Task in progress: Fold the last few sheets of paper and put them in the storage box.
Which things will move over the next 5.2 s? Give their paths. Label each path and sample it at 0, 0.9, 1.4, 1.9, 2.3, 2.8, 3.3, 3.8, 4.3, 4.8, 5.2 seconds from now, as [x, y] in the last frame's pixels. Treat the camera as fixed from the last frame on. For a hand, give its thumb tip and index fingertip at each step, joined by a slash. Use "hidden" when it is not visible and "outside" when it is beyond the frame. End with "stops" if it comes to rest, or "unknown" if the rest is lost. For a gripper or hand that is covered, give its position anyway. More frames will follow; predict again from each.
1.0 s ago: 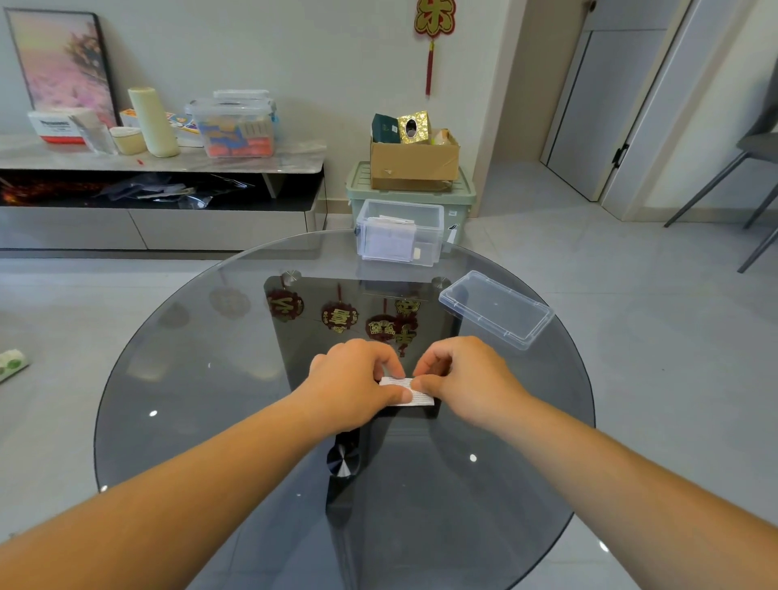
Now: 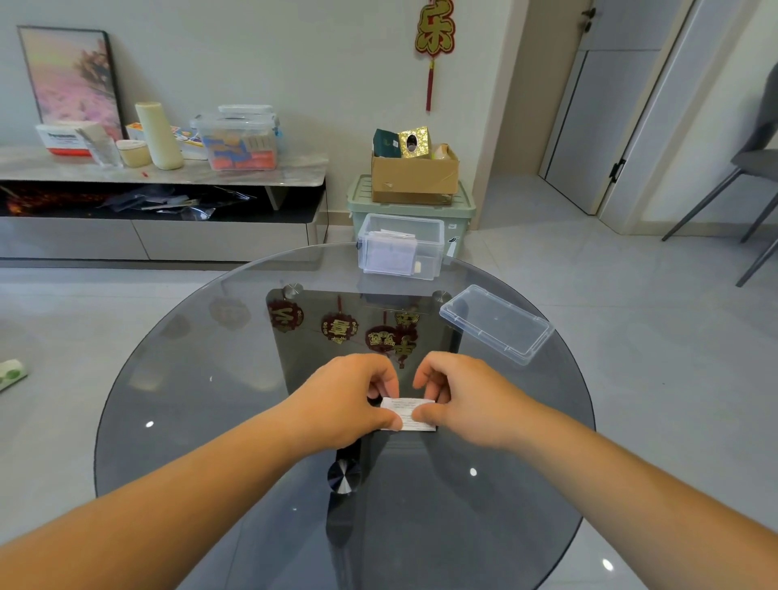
folded white paper: [408, 414] [407, 415] [408, 342] [408, 202] [398, 214] [396, 217] hidden hidden hidden hidden hidden
left hand: [404, 421]/[398, 396] [406, 417]/[399, 411] [407, 335]/[404, 337] [404, 262]/[400, 221] [404, 270]/[403, 238] [404, 268]/[402, 238] [399, 270]/[406, 231] [400, 266]/[403, 226] [399, 262]/[403, 230] [401, 266]/[407, 226] [404, 275]/[403, 236]
right hand: [410, 411]/[414, 389] [407, 424]/[409, 399] [414, 336]/[412, 343] [415, 197]/[414, 201] [404, 215]/[402, 220] [401, 218]/[400, 225] [402, 222]/[400, 228] [400, 230]/[398, 238] [409, 230]/[405, 244] [403, 222]/[406, 241] [415, 226]/[407, 238]

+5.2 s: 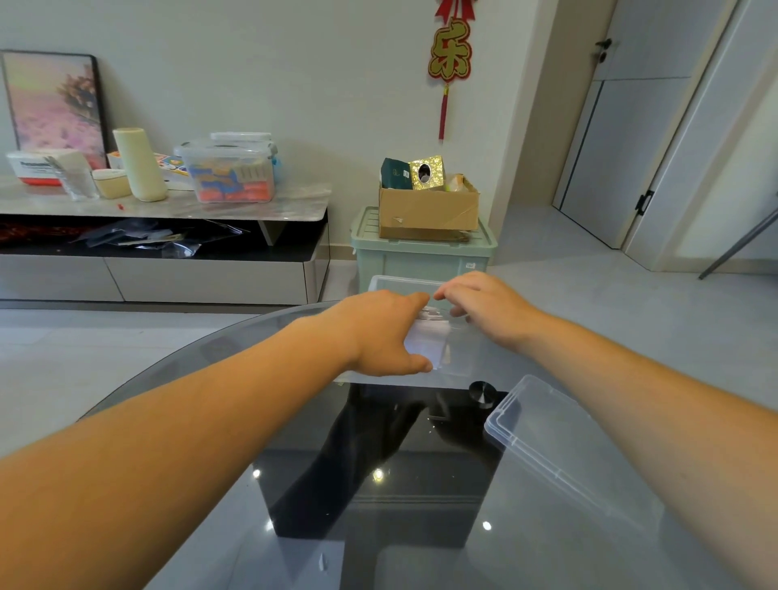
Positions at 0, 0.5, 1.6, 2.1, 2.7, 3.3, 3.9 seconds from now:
clear plastic storage box: [424, 331] [429, 447] [431, 513] [431, 513] [431, 513] [431, 522] [423, 517]
clear plastic lid: [576, 453] hidden [575, 418] [508, 339] [439, 492] [440, 482] [428, 476]
left hand: [430, 362]/[426, 301] [478, 512]/[438, 365] [569, 318]/[521, 353] [401, 231]/[402, 262] [339, 431]/[391, 471] [352, 485]/[358, 427] [352, 500]/[337, 497]
right hand: [444, 288]/[430, 303] [456, 361]/[436, 346] [663, 415]/[635, 424] [714, 329]/[601, 287] [568, 445]/[513, 485] [555, 473]/[503, 505] [539, 484]/[503, 428]

